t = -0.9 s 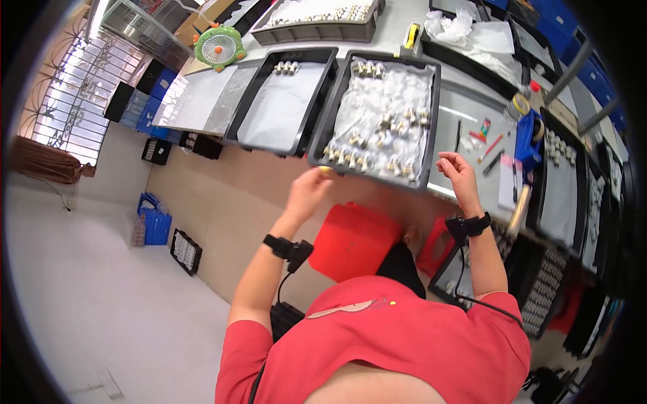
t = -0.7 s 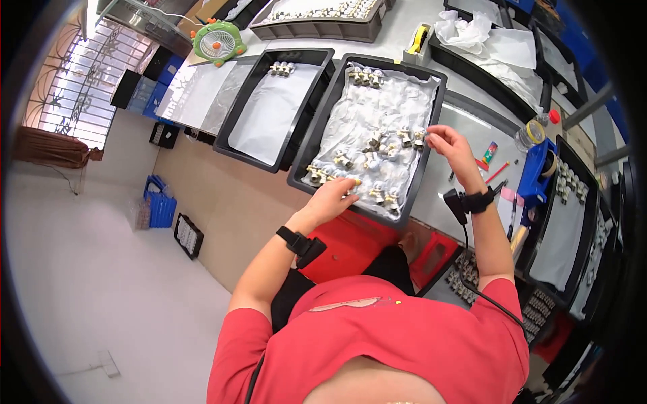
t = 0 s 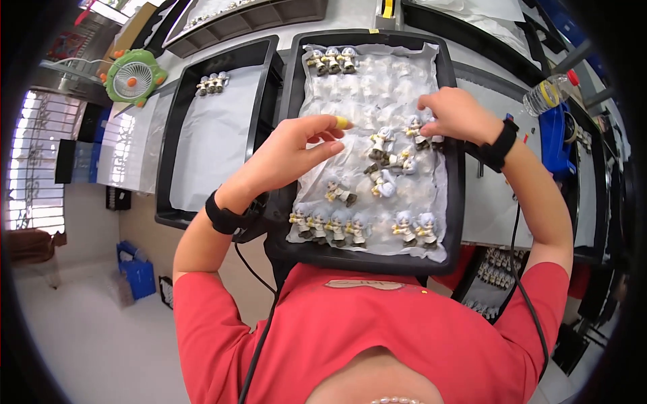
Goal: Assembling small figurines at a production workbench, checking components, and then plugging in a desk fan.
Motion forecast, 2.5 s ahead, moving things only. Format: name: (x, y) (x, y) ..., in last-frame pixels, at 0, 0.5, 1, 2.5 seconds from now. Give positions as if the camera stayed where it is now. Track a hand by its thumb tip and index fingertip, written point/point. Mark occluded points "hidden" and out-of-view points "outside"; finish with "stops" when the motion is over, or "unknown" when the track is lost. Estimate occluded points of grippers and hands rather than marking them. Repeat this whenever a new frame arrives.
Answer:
small white-haired figurine: (418, 132) (351, 119) (295, 134) (300, 122)
left hand: (338, 147)/(347, 129) (277, 169)/(291, 145) (298, 143)/(312, 118) (289, 114)/(312, 110)
right hand: (430, 129)/(425, 108) (356, 118)/(348, 94) (314, 152)/(296, 101) (316, 144)/(295, 98)

